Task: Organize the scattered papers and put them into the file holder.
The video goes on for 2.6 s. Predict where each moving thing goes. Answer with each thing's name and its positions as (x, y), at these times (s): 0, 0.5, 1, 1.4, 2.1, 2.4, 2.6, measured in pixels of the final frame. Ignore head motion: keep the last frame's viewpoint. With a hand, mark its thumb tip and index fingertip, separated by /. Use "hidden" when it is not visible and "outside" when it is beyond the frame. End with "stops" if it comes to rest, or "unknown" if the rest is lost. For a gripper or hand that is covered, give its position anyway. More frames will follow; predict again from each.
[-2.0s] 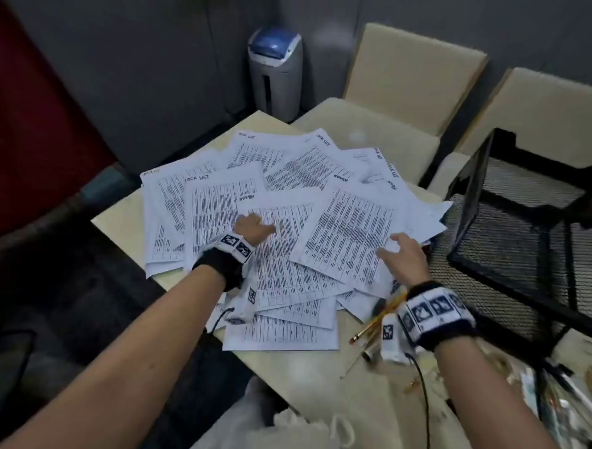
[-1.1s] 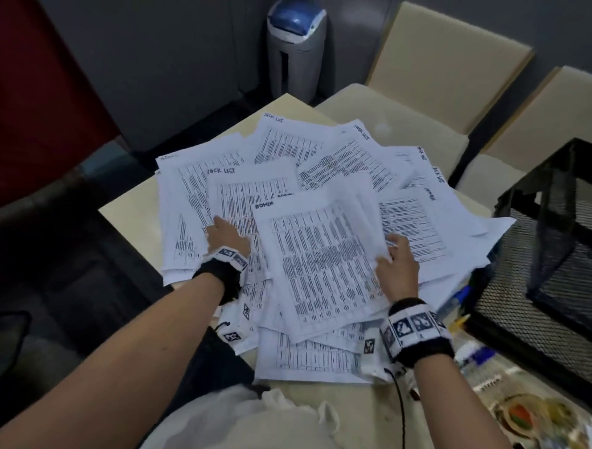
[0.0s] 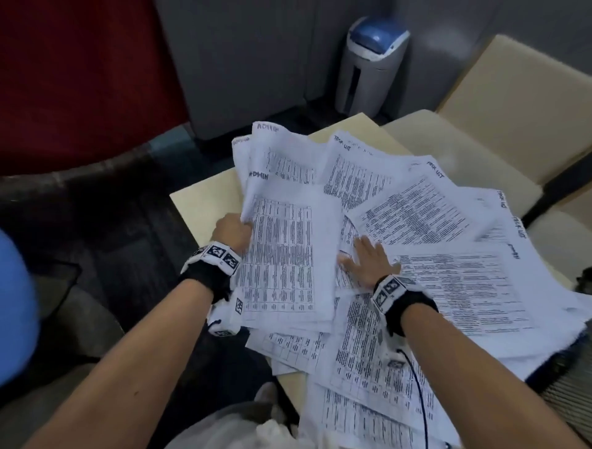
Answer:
stack of printed papers: (289, 245) (429, 113) (384, 213) (426, 146) (392, 205) (421, 227) (418, 239)
left hand: (248, 222)/(243, 228) (322, 102)/(304, 121) (331, 233)/(340, 210) (373, 155)/(368, 133) (354, 167)/(339, 135) (399, 162)/(380, 148) (398, 248)/(387, 228)
right hand: (337, 255)/(355, 240) (387, 198)/(381, 199) (418, 255)/(480, 218) (483, 184)/(519, 166) (444, 244)/(464, 202) (490, 244)/(538, 211) (473, 283)/(486, 252)

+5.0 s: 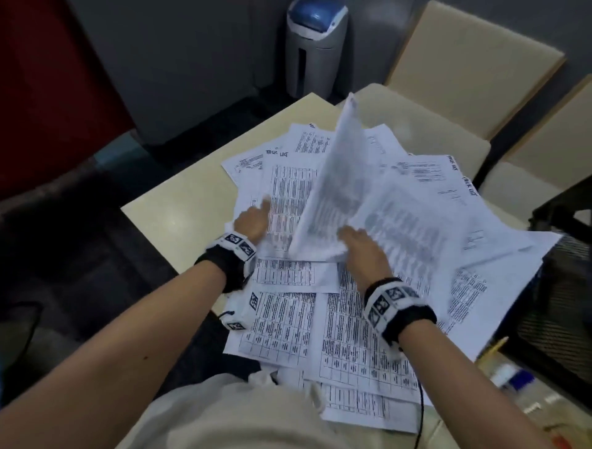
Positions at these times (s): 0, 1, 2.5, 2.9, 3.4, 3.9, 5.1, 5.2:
stack of printed papers: (379, 213) (334, 237) outside outside outside stops
stack of printed papers: hidden hidden hidden hidden (313, 298) (294, 299) (303, 265) (314, 271)
left hand: (271, 188)/(272, 228) (297, 214)/(277, 217) outside outside (357, 256)/(332, 229) (269, 265)/(253, 247) (275, 249)/(267, 248) (291, 246)/(286, 254)
right hand: (352, 251)/(340, 230) (370, 240)/(370, 236) outside outside (468, 285)/(470, 264) (374, 248)/(391, 233) (399, 225)/(389, 212) (389, 256)/(372, 236)

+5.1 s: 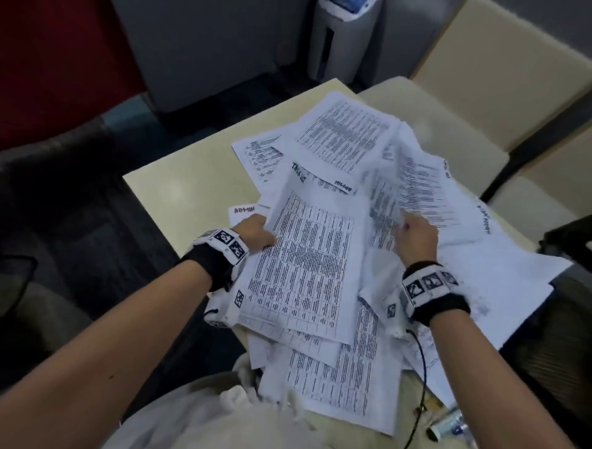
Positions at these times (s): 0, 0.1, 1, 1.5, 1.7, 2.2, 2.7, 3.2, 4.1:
stack of printed papers: (303, 259) (314, 268) (356, 291) (377, 313) (365, 310) (418, 340) outside outside outside
left hand: (277, 239)/(269, 238) (294, 238)/(287, 245) (320, 285)/(317, 286) (354, 261)/(329, 266) (314, 286)/(306, 273) (382, 322)/(326, 296) (547, 267)/(514, 231) outside/(575, 221) outside
right hand: (408, 231)/(399, 216) (394, 262)/(379, 240) (391, 314)/(429, 300) (338, 352)/(338, 329) (419, 328)/(435, 328) (487, 379)/(475, 368) outside outside outside

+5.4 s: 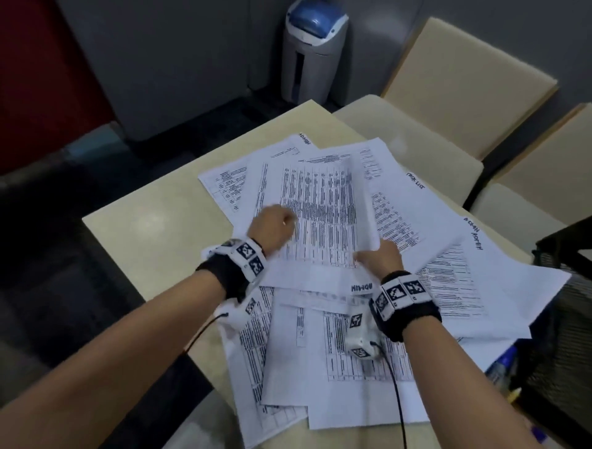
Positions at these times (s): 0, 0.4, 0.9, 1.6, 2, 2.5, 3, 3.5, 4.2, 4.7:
stack of printed papers: (313, 220) (344, 299) (323, 297) (322, 233) (327, 226) (351, 174) (440, 236) (427, 256) outside outside
left hand: (294, 218)/(296, 220) (286, 229)/(272, 206) (319, 219)/(305, 157) (288, 196)/(272, 196) (310, 192)/(266, 186) (308, 156)/(296, 161) (387, 188)/(366, 145) (401, 252)/(375, 214) (569, 393)/(517, 364) (574, 397)/(568, 396)
right hand: (355, 257)/(365, 251) (407, 249)/(401, 240) (411, 248)/(439, 244) (437, 278)/(433, 278) (369, 238)/(394, 233) (359, 231)/(383, 233) (463, 273)/(492, 252) (466, 287)/(475, 263) outside outside

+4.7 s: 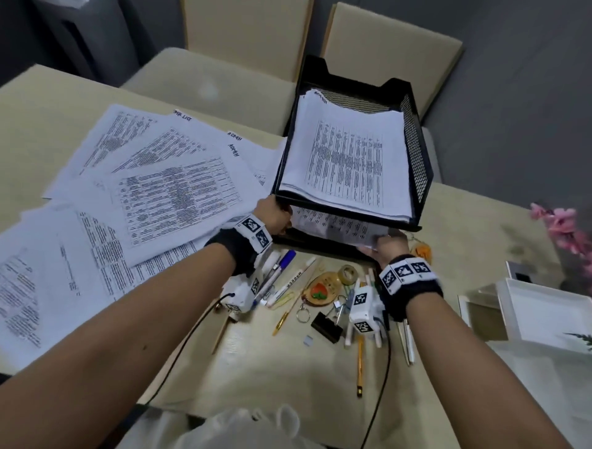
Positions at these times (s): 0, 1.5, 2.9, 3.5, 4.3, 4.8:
stack of printed papers: (176, 199) (203, 112) (88, 283) (96, 173) (68, 221) (114, 227)
left hand: (286, 216)/(289, 218) (108, 229)/(75, 210) (9, 266)/outside (3, 191)/(6, 178) outside (38, 219)/(16, 194)
right hand: (377, 237)/(381, 236) (234, 165)/(246, 158) (88, 272)/(100, 257) (87, 200)/(121, 171) (131, 246)/(119, 246) (135, 224)/(149, 214)

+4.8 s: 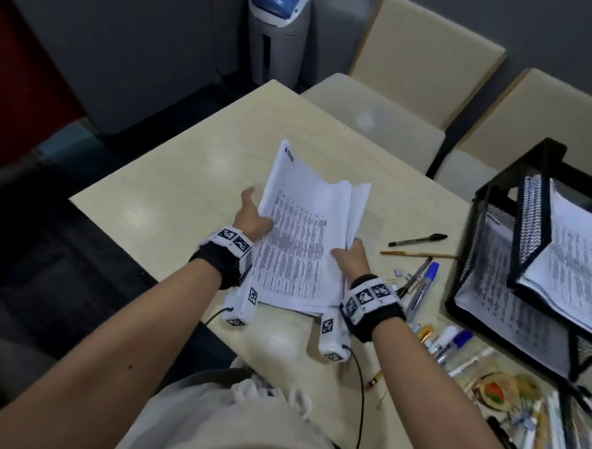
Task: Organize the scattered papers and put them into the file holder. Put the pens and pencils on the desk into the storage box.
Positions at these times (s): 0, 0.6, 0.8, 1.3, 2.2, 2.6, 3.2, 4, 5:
stack of printed papers: (301, 236) (349, 208) (359, 211) (467, 308) (514, 321) (520, 320) stops
black ballpoint pen: (418, 241) (418, 241) (418, 241) (428, 242) (445, 244) (411, 251) (374, 287) stops
thin orange pencil: (418, 255) (418, 255) (418, 255) (418, 255) (418, 255) (414, 261) (383, 269) (372, 294) (420, 343)
yellow pencil with eraser: (399, 366) (399, 366) (399, 366) (399, 366) (399, 366) (399, 366) (399, 366) (399, 366) (446, 355)
left hand: (275, 219)/(262, 191) (337, 199)/(335, 175) (326, 216)/(327, 200) (446, 278)/(437, 271) (433, 249)/(430, 237) (391, 276)/(393, 262) (384, 261)/(380, 265) (398, 291)/(403, 313) (459, 362)/(467, 372)
right hand: (337, 248)/(343, 241) (375, 229)/(396, 215) (392, 240)/(397, 236) (515, 397)/(505, 378) (561, 368)/(562, 355) (441, 314)/(433, 316) (413, 292)/(405, 289) (403, 377)/(411, 380) (468, 426)/(472, 441)

